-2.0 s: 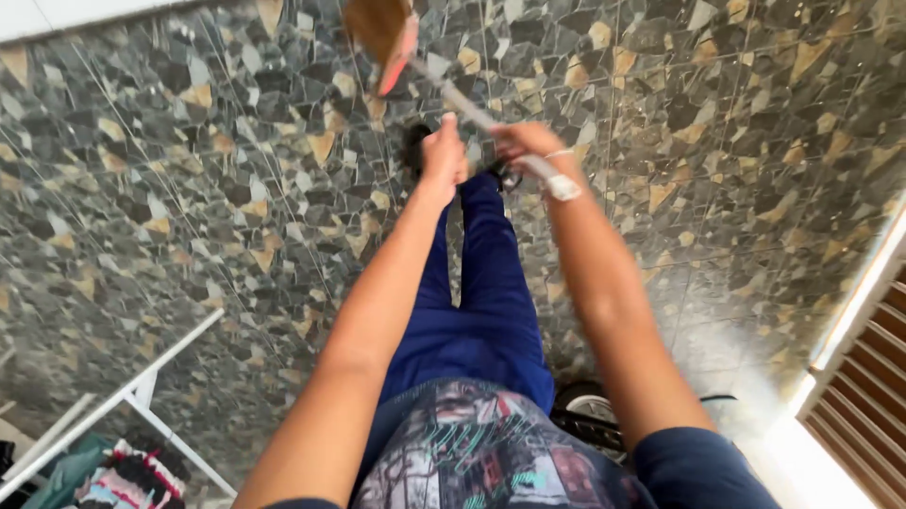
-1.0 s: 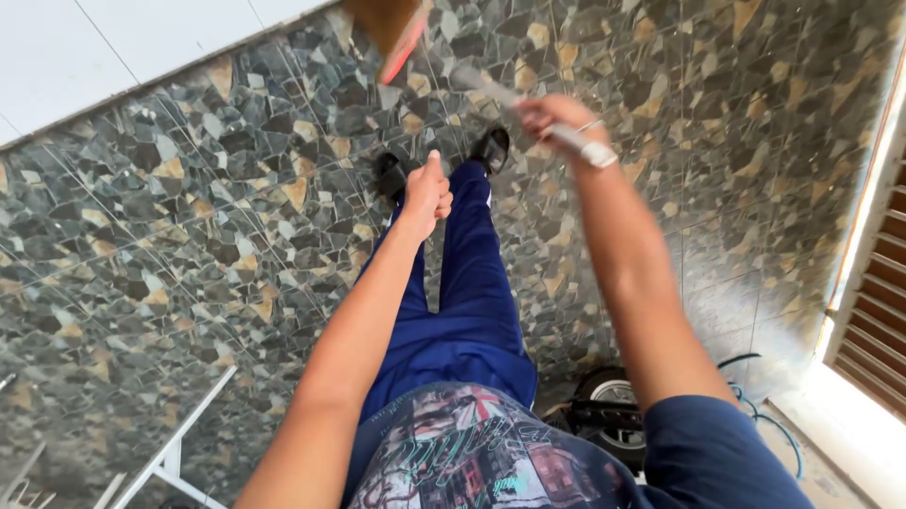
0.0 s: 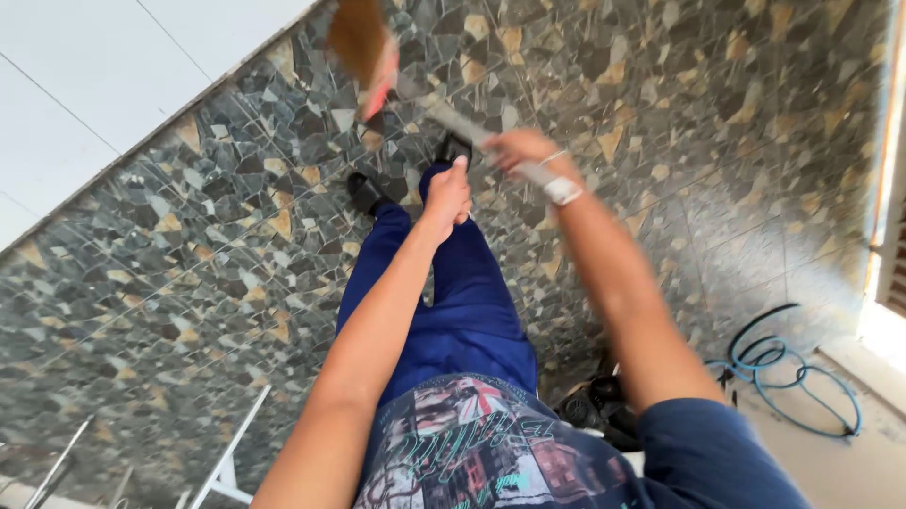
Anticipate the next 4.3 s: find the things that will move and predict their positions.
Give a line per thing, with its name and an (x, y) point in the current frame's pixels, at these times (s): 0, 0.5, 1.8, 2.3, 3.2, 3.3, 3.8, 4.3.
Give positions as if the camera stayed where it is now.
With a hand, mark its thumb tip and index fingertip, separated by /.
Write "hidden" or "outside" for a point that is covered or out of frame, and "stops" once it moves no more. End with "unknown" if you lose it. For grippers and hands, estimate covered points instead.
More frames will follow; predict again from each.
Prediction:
broom with white handle and red head: (436, 109) (557, 126) outside (564, 54) (629, 71) (543, 85) (745, 73) outside
left hand: (460, 158)/(460, 186) (499, 152)/(489, 181) (488, 67)/(471, 99) (503, 47)/(484, 78) (555, 55)/(534, 84) (560, 55)/(540, 84) (596, 69)/(573, 94) (610, 19)/(587, 45)
right hand: (490, 143)/(486, 150) (593, 170)/(585, 175) (616, 16)/(610, 23) (605, 126)/(592, 135) (654, 127)/(639, 129) (589, 143)/(578, 142) (740, 103)/(725, 110) (634, 32)/(622, 36)

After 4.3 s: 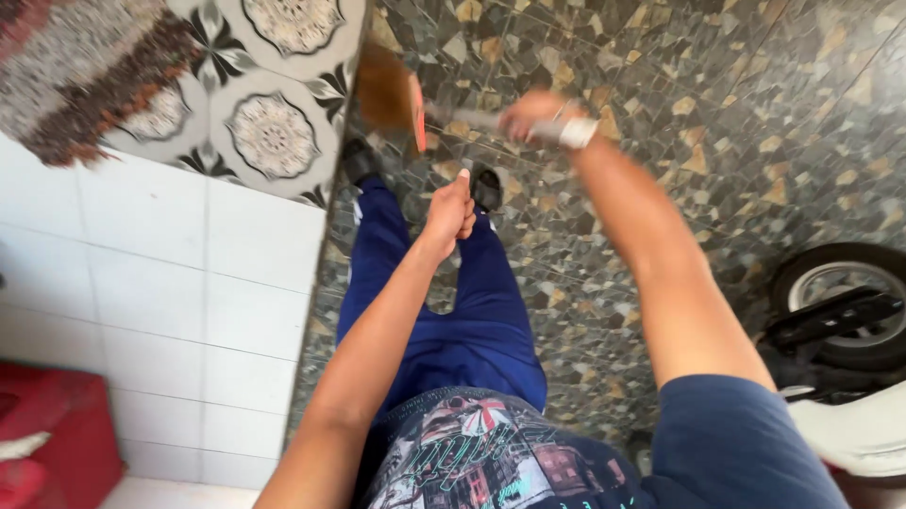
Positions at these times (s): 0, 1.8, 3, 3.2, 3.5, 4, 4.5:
broom with white handle and red head: (467, 117) outside outside outside outside outside outside
left hand: (463, 170)/(458, 201) (432, 34)/(422, 74) outside outside outside outside outside
right hand: (509, 117)/(505, 121) outside outside unknown

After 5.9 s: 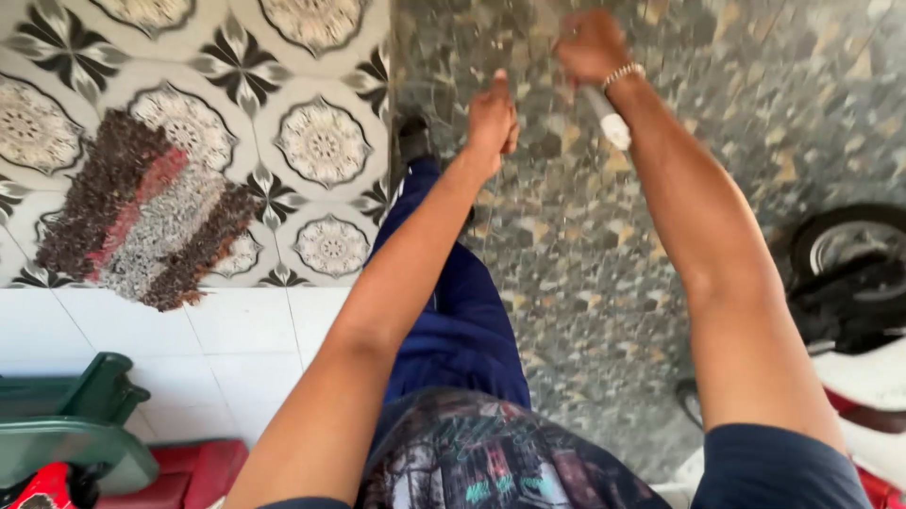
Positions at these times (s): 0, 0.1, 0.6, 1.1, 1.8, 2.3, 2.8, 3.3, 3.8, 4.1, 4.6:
broom with white handle and red head: (583, 82) (615, 104) (518, 109) (513, 136) (509, 165) (599, 249) (530, 384) (458, 327) (537, 274) (501, 354) (418, 350)
left hand: (499, 76)/(498, 117) (507, 91)/(504, 129) (506, 139)/(506, 172) (494, 87)/(488, 129) (491, 260)/(482, 278) (521, 213)/(507, 236) (476, 371)/(449, 373) (465, 358)/(440, 357) (537, 311)/(517, 324) (518, 321)/(494, 328) (503, 325)/(483, 323)
right hand: (563, 50)/(563, 46) (599, 44)/(600, 34) (552, 96)/(548, 109) unknown

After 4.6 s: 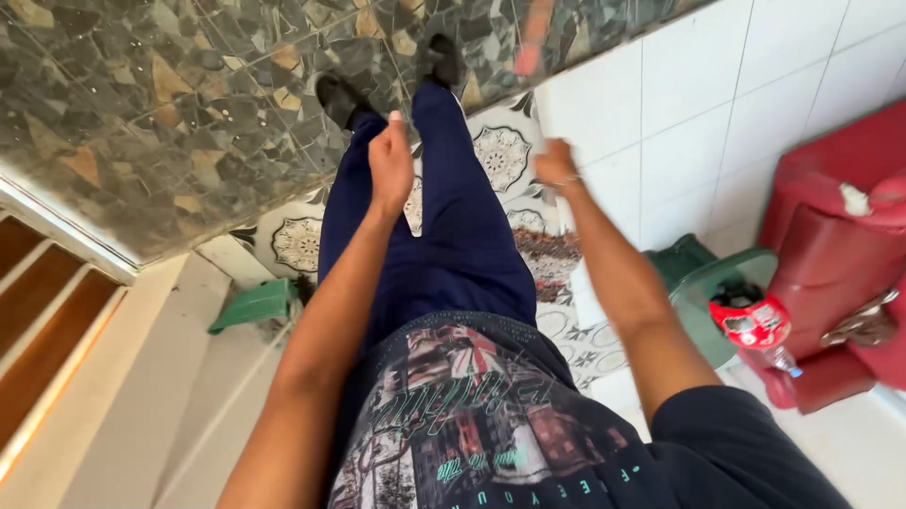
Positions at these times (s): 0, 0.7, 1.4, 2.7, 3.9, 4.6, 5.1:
broom with white handle and red head: (541, 99) (566, 95) outside outside outside outside outside
left hand: (394, 115)/(398, 153) (394, 114)/(396, 154) (635, 68)/(622, 89) outside outside/(220, 18) outside (69, 36)/(87, 54)
right hand: (543, 157)/(548, 151) (563, 172)/(575, 147) (778, 38)/(780, 38) outside outside outside outside

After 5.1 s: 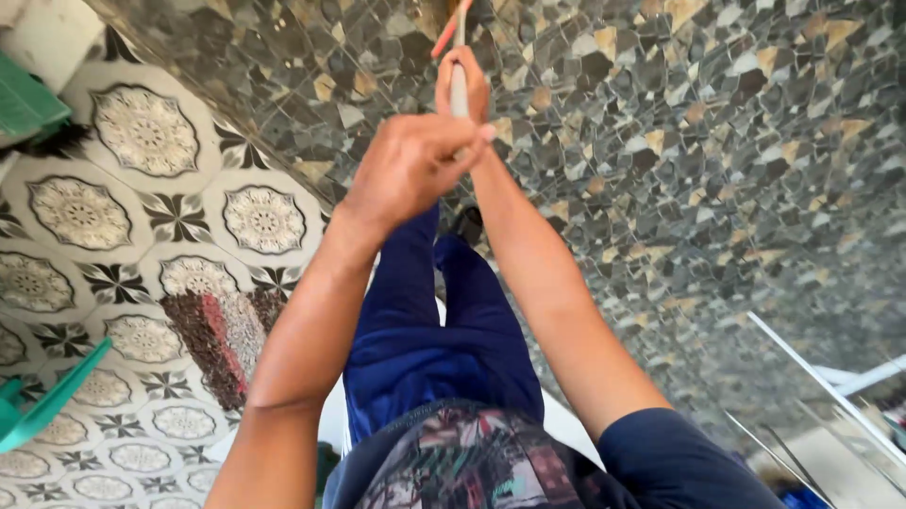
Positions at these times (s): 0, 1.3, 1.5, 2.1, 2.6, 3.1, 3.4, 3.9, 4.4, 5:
broom with white handle and red head: (459, 64) (565, 84) (559, 61) (685, 3) (690, 14) outside (810, 73) outside outside outside
left hand: (488, 143)/(473, 143) (563, 132)/(563, 128) (569, 103)/(579, 91) (730, 67)/(717, 68) (739, 17)/(715, 32) (839, 18)/(798, 48) (812, 139)/(783, 142) outside (820, 22)/(784, 63) (812, 9)/(804, 44)
right hand: (449, 62)/(448, 69) (552, 99)/(553, 106) (538, 72)/(535, 74) (612, 34)/(617, 25) (626, 35)/(633, 23) outside (726, 120)/(705, 120) outside (781, 64)/(769, 63) (770, 2)/(769, 4)

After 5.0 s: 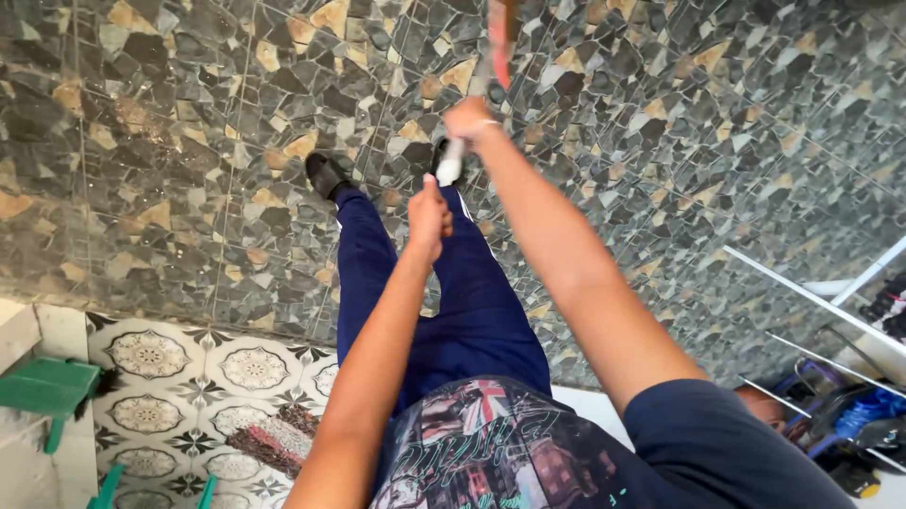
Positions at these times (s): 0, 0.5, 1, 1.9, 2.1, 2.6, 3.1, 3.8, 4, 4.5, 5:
broom with white handle and red head: (477, 88) (444, 89) (560, 94) outside outside outside outside outside outside outside outside
left hand: (428, 174)/(436, 202) (344, 132)/(365, 154) (261, 91)/(292, 115) (187, 32)/(217, 66) (286, 5)/(310, 45) outside outside outside outside outside outside
right hand: (451, 117)/(452, 118) (494, 161)/(488, 158) (567, 143)/(572, 150) (377, 31)/(376, 34) (437, 18)/(442, 33) outside outside outside outside outside outside

